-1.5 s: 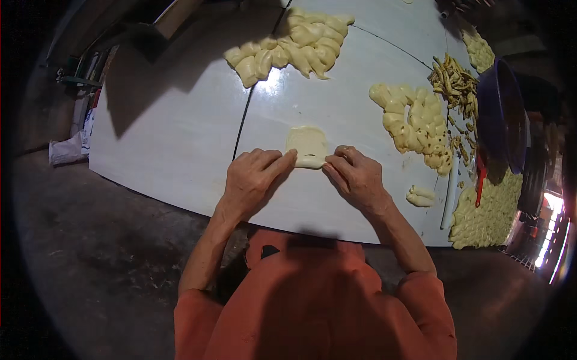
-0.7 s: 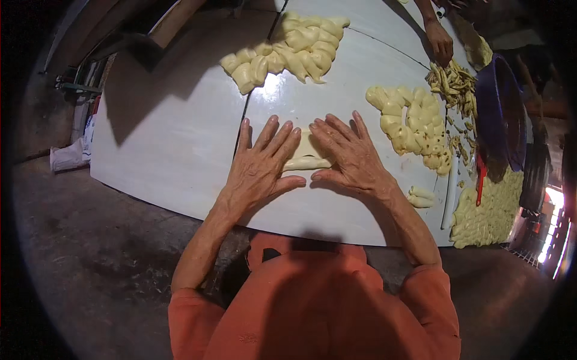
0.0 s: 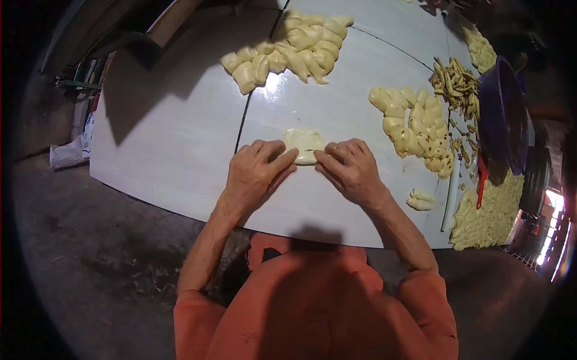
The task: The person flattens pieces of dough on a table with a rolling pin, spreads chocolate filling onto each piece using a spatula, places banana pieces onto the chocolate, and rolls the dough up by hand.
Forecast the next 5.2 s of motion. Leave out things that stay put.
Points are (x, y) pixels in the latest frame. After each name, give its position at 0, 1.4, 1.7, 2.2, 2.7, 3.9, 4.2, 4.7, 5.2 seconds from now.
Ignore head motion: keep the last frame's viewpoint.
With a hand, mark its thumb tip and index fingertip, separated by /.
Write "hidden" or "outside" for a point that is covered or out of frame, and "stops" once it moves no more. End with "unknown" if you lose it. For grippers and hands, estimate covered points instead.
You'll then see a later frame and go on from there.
filled dough roll: (305, 153) (302, 132) (341, 183) (386, 226) (396, 227) stops
brown-speckled dough piece: (439, 165) (439, 165) (439, 165) (439, 165) (439, 165) (444, 161) (455, 179) (471, 189) (461, 182)
left hand: (288, 160)/(294, 144) (291, 136)/(291, 126) (316, 186)/(327, 177) (370, 228)/(379, 220) (378, 228)/(390, 214) (433, 166)/(437, 159) (431, 164)/(434, 159) (455, 193)/(462, 178) (451, 187)/(459, 164)
right hand: (320, 165)/(321, 150) (315, 140)/(312, 129) (350, 190)/(349, 175) (390, 232)/(392, 221) (397, 234)/(403, 219) (436, 163)/(443, 156) (456, 182)/(457, 179) (468, 193)/(469, 175) (456, 184)/(454, 176)

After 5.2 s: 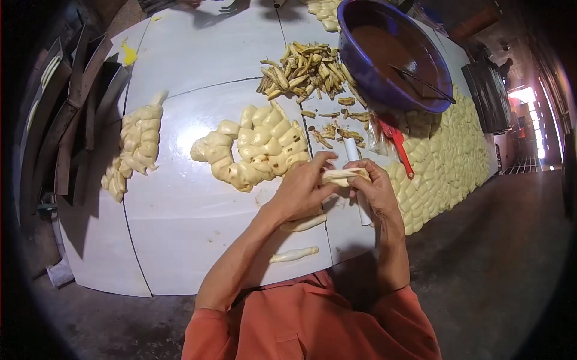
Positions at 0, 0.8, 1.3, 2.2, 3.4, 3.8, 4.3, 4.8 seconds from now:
brown-speckled dough piece: (343, 175) (384, 190) (243, 218) (207, 240) (195, 238) stops
white rolling pin: (359, 184) (359, 184) (359, 184) (359, 184) (227, 235) (201, 232) (195, 219) (220, 262)
left hand: (338, 186)/(336, 155) (325, 168)/(330, 146) (239, 228)/(239, 214) unknown
right hand: (348, 177)/(345, 168) (383, 193)/(374, 168) (244, 221)/(244, 208) (221, 277)/(214, 239) (246, 242)/(237, 222) (208, 217)/(204, 191) (208, 226)/(203, 207) (235, 262)/(220, 245)

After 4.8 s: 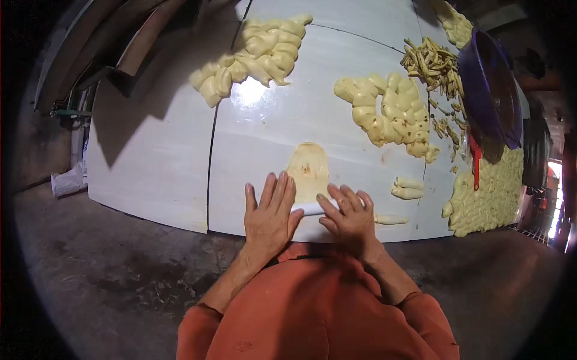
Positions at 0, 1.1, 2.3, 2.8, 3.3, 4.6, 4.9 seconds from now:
white rolling pin: (310, 209) (343, 121) (445, 188) stops
red spatula: (476, 158) (476, 158) (490, 167) (491, 119) (490, 115) (335, 174) (338, 177)
left hand: (300, 207)/(292, 176) (288, 142)/(295, 120) (267, 190)/(232, 170) (265, 189)/(229, 173) (261, 188)/(229, 174) (279, 187)/(249, 167) (285, 188)/(253, 167)
right hand: (323, 214)/(320, 192) (352, 146)/(357, 123) (486, 174)/(488, 172) (491, 118)/(492, 114) (490, 113)/(486, 114) (344, 179)/(344, 169) (350, 180)/(352, 172)

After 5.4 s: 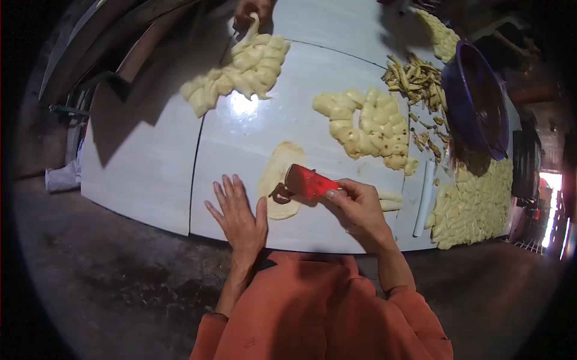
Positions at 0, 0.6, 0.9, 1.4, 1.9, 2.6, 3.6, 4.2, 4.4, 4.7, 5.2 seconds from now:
red spatula: (321, 185) (486, 144) (492, 157) (454, 176) (460, 172) (454, 166) (504, 162) (499, 160) (474, 171) (461, 160) (460, 173)
left hand: (262, 197)/(232, 175) (245, 196)/(220, 176) unknown
right hand: (330, 190)/(329, 187) (482, 159)/(485, 150) (486, 166)/(485, 165) (447, 180)/(442, 183) (447, 173)/(446, 179) (443, 167)/(437, 172) (485, 164)/(481, 166) (489, 162)/(484, 165) (466, 175)/(460, 179) (450, 156)/(454, 153) (424, 150)/(427, 146)

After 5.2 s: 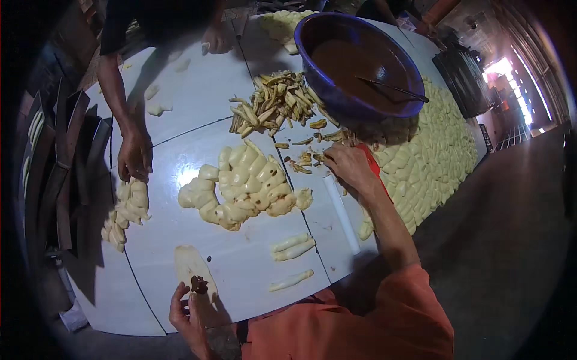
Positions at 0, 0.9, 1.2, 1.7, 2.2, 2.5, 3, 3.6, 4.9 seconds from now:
handful of banana pieces: (304, 161) (302, 165) (304, 163) (301, 164) (299, 164) (301, 161) (307, 159) (311, 150) (300, 161)
left hand: (192, 292)/(181, 280) (194, 287)/(184, 273) (214, 279)/(204, 263) (220, 280)/(211, 265) (219, 285)/(209, 270) (220, 284)/(210, 270) (216, 285)/(206, 272) (199, 294)/(187, 281) (188, 296)/(176, 284)
right hand: (327, 160)/(330, 153) (308, 164)/(307, 154) (311, 158)/(313, 153) (307, 161)/(306, 153) (308, 163)/(302, 152) (306, 159)/(305, 152) (314, 158)/(317, 152) (314, 155)/(315, 151) (303, 154)/(307, 156)

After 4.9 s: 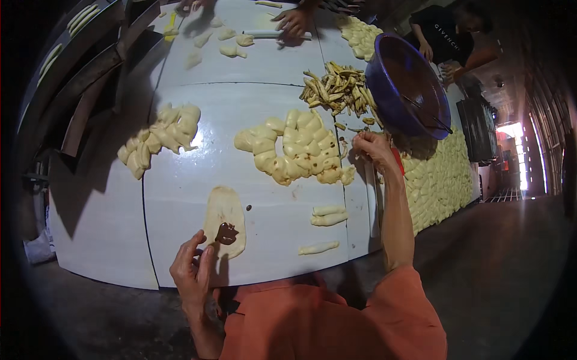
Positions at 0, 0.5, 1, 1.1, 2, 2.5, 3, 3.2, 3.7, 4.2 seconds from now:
handful of banana pieces: (356, 144) (346, 155) (355, 149) (354, 148) (358, 144) (344, 155) (352, 148) (347, 147) (240, 227) (266, 225)
left hand: (209, 245)/(201, 227) (211, 243)/(204, 225) (208, 244)/(200, 226) (207, 244)/(200, 225) (206, 241)/(199, 224) (213, 237)/(206, 220) (211, 238)/(204, 220) (213, 237)/(206, 219) (204, 242)/(196, 227) (228, 235)/(222, 222)
right hand: (354, 141)/(355, 144) (343, 153)/(352, 150) (351, 147)/(352, 149) (350, 147)/(354, 147) (353, 145)/(357, 146) (342, 156)/(347, 156) (352, 145)/(354, 148) (343, 143)/(347, 147) (239, 235)/(238, 227) (263, 217)/(261, 218)

